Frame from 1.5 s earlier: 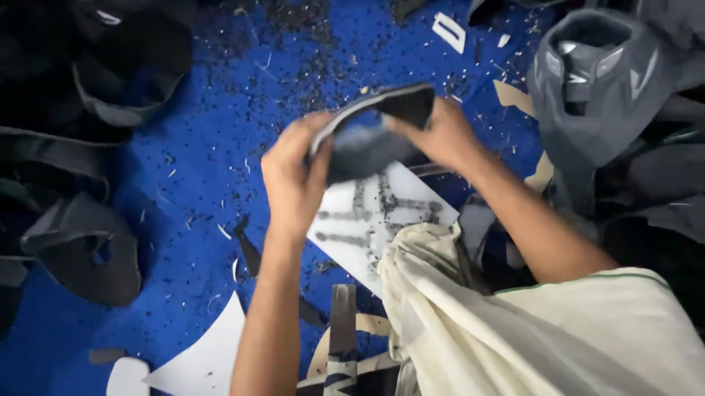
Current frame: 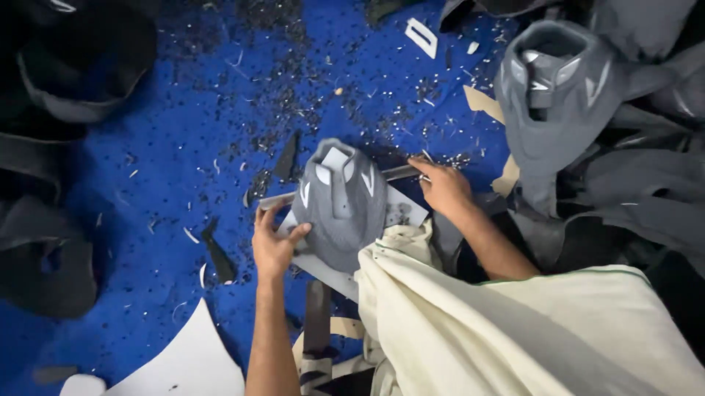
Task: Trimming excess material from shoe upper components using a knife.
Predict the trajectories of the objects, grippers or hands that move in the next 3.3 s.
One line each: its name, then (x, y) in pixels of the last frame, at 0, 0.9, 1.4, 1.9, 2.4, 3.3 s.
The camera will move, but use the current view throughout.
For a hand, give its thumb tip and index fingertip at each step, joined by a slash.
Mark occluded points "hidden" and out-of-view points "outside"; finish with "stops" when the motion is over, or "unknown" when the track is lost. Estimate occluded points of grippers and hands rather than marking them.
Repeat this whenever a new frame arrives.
flat metal blade with taped handle: (317, 335) (325, 331) (318, 339) (342, 249) outside (321, 256)
thin metal hole punch: (424, 177) (357, 186) (345, 192) (347, 186) (348, 180) (352, 165)
left hand: (311, 224)/(277, 201) (342, 366)/(301, 337) outside/(307, 360) (357, 301)/(333, 290) outside (350, 293)/(327, 288)
right hand: (425, 178)/(414, 159) (351, 187)/(347, 189) (350, 195)/(341, 195) (360, 196)/(347, 189) (344, 185)/(339, 190) (346, 169)/(341, 168)

